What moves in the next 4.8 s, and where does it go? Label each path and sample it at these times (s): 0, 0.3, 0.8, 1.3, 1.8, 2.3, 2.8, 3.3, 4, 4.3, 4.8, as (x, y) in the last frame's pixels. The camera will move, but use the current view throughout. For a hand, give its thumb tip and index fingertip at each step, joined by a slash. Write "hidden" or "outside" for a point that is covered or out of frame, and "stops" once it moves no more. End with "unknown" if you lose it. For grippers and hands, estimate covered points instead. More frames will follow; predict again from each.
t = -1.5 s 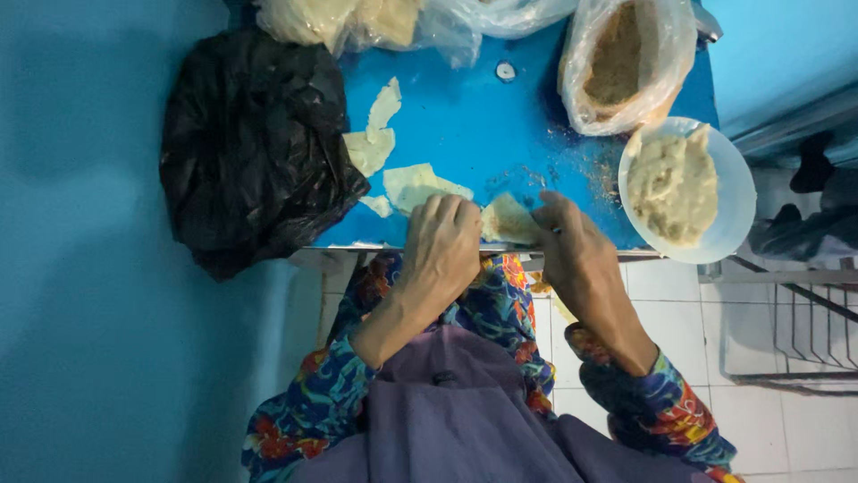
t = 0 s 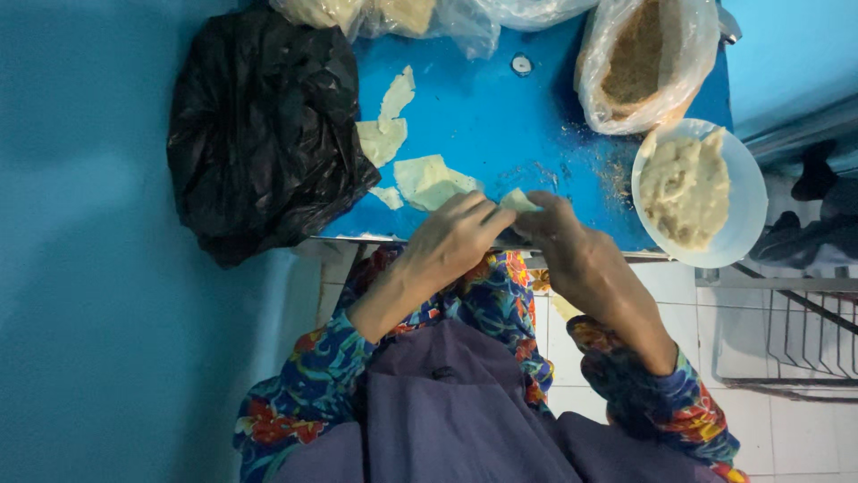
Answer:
pale pastry wrapper sheet: (448, 189) (448, 189) (448, 189) (448, 189) (448, 189) (448, 189) (434, 174) (448, 172) (509, 211) (518, 217) (507, 218)
pale square pastry wrapper sheet: (418, 173) (418, 173) (418, 173) (418, 173) (418, 173) (439, 187) hidden hidden (415, 177) stops
left hand: (494, 231)/(502, 221) (494, 229)/(508, 218) (501, 215)/(508, 210) (494, 221)/(503, 203) (493, 237)/(496, 215) (431, 178)/(429, 144) (416, 178)/(414, 169) (448, 189)/(437, 176) (480, 250)/(487, 222) (486, 253)/(490, 241) (483, 255)/(482, 235)
right hand: (535, 241)/(536, 200) (528, 224)/(528, 175) (530, 222)/(536, 176) (531, 221)/(530, 182) (540, 234)/(534, 189) (527, 192)/(526, 134) (442, 200)/(437, 146) (462, 192)/(471, 136) (527, 238)/(522, 198) (671, 274)/(675, 231) (609, 262)/(595, 236)

